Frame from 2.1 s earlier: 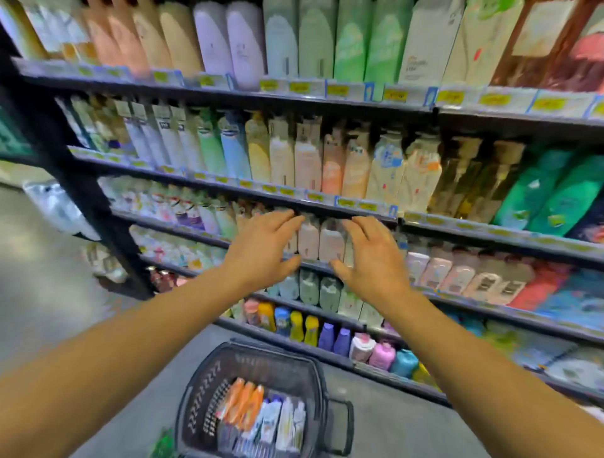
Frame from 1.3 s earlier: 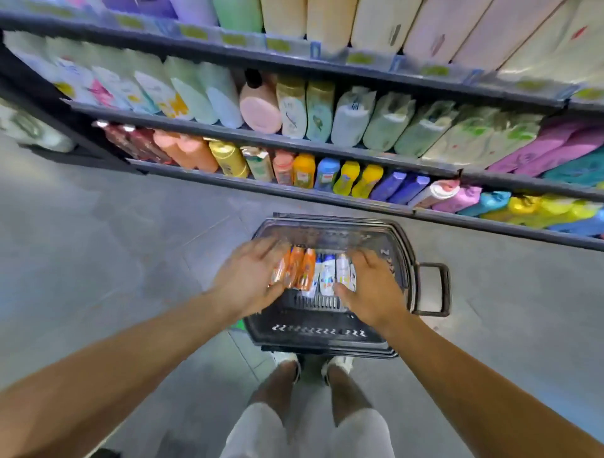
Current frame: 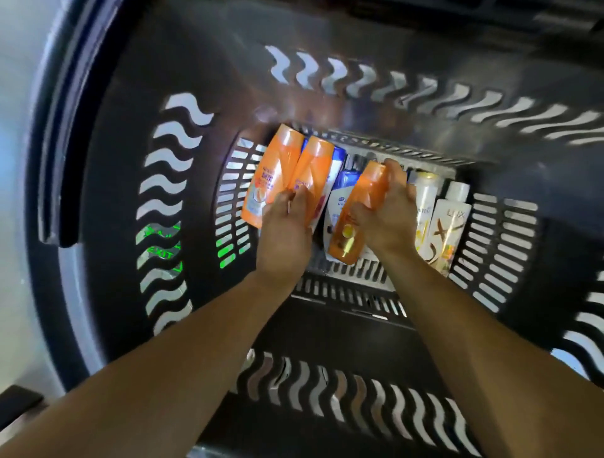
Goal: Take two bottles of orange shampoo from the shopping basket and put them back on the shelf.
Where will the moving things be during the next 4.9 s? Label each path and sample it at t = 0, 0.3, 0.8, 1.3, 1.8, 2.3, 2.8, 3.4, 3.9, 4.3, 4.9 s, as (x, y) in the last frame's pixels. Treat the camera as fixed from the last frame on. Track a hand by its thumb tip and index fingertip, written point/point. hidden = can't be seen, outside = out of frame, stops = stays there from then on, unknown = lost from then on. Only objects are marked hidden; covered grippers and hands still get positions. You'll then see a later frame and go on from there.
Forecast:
orange shampoo bottle: (359, 212) (380, 224) (392, 238) outside hidden hidden hidden hidden hidden hidden hidden
orange shampoo bottle: (310, 179) (315, 183) (328, 191) hidden hidden hidden hidden hidden hidden hidden hidden
left hand: (304, 218)/(301, 184) (330, 215)/(307, 174) (343, 213)/(311, 152) unknown
right hand: (356, 200)/(391, 156) (374, 215)/(401, 169) (389, 222)/(412, 178) unknown

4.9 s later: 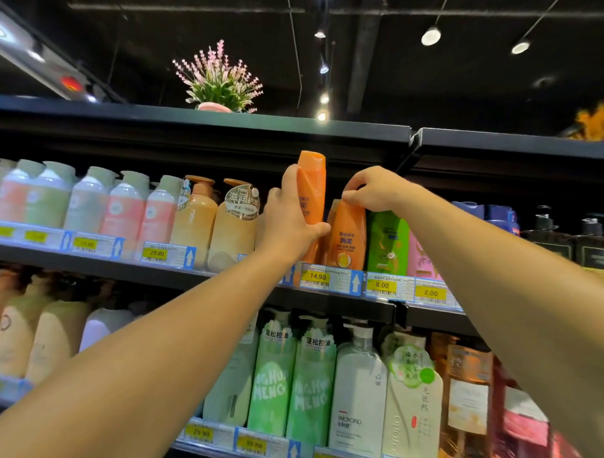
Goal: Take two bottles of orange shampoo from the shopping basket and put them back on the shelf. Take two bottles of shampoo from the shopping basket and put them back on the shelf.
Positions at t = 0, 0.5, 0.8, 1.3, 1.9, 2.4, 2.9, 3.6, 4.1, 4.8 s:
orange shampoo bottle: (310, 206) (316, 224) (312, 225) (317, 227) (314, 229) (308, 227) stops
left hand: (330, 223)/(295, 164) (332, 243)/(298, 188) (327, 244)/(298, 203) (335, 246)/(305, 208) (319, 248)/(299, 206) (229, 334)/(231, 267) outside unknown
right hand: (341, 192)/(344, 193) (343, 194)/(342, 193) (343, 201)/(344, 191) (343, 220)/(347, 181) (338, 231)/(342, 188) (255, 355)/(273, 288) outside unknown

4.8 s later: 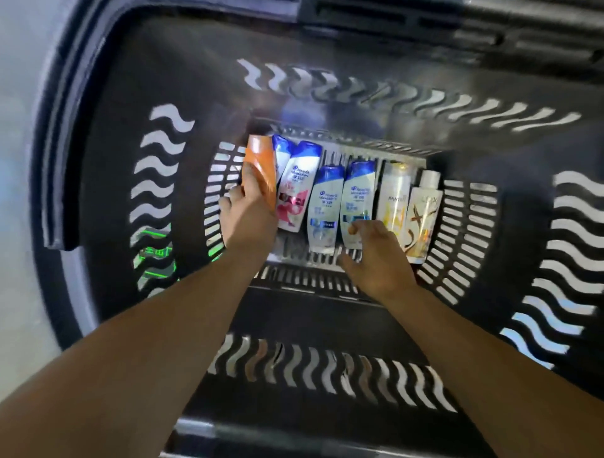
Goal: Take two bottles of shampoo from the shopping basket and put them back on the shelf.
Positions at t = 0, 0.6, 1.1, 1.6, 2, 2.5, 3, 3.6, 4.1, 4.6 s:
orange shampoo bottle: (261, 172) (326, 186) (346, 204) (343, 211) (359, 215) hidden hidden hidden hidden hidden
white Lux bottle: (421, 217) (419, 227) (407, 248) (403, 254) (428, 265) hidden hidden hidden hidden hidden
left hand: (269, 208)/(241, 165) (324, 222)/(313, 171) (348, 244)/(330, 185) (342, 250)/(325, 190) (353, 282)/(345, 189) unknown
right hand: (339, 254)/(352, 223) (416, 210)/(429, 160) (404, 244)/(422, 199) (406, 228)/(408, 200) (436, 252)/(445, 226) unknown

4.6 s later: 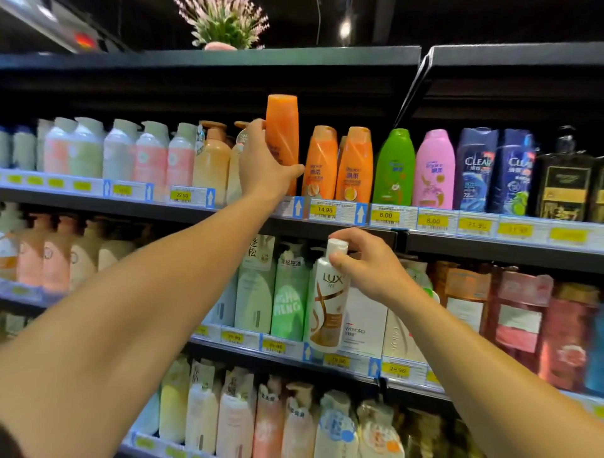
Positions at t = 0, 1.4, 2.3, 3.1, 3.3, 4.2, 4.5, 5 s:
orange shampoo bottle: (282, 142) (289, 163) hidden hidden hidden hidden hidden hidden
white Lux bottle: (328, 297) (314, 302) outside outside outside outside outside outside
left hand: (304, 163)/(269, 126) (297, 186)/(277, 156) outside outside outside outside outside outside
right hand: (331, 253)/(327, 238) (312, 255)/(311, 238) outside outside outside outside outside outside

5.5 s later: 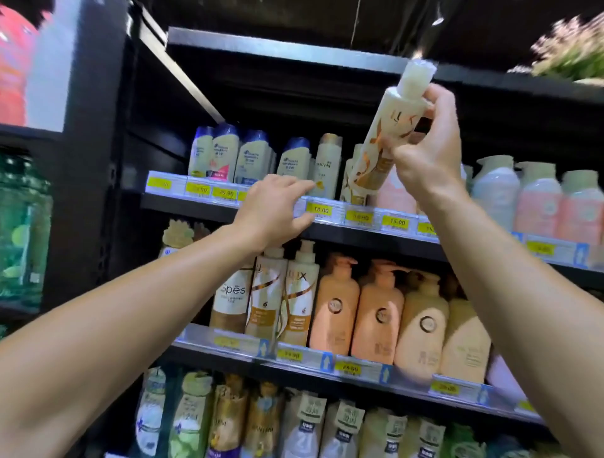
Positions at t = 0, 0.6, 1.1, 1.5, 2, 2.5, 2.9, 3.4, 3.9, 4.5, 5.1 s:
white Lux bottle: (389, 132) (358, 167) (354, 167) (360, 170) (363, 173) stops
left hand: (311, 212)/(310, 180) (324, 213)/(328, 188) (351, 154)/(349, 142) (368, 169)/(360, 161) (369, 171)/(360, 165) (365, 181)/(345, 161) (356, 306)/(346, 256) outside unknown
right hand: (385, 142)/(410, 93) (353, 168)/(370, 139) (350, 169)/(369, 145) (373, 196)/(386, 170) (374, 248)/(386, 209) (387, 248)/(396, 206) (403, 312)/(411, 263) outside unknown

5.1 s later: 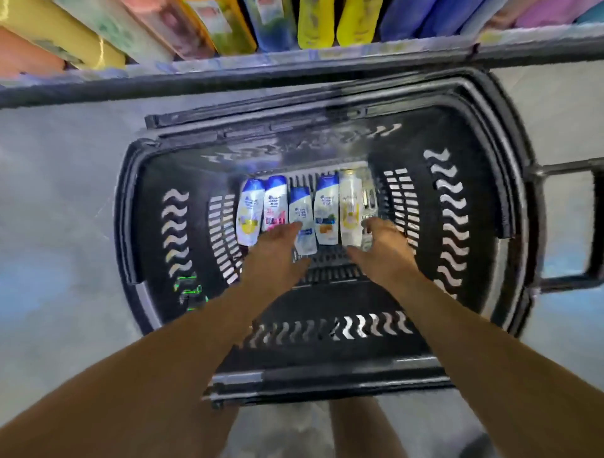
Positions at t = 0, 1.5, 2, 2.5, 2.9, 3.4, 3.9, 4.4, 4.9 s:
white Pantene bottle with gold cap: (351, 208) (374, 253) hidden hidden hidden hidden hidden hidden hidden
Head & Shoulders bottle with almond picture: (327, 210) (301, 217) hidden hidden hidden hidden hidden hidden hidden
left hand: (306, 258)/(296, 222) (310, 211)/(313, 156) unknown
right hand: (347, 246)/(361, 222) (359, 247)/(418, 182) unknown

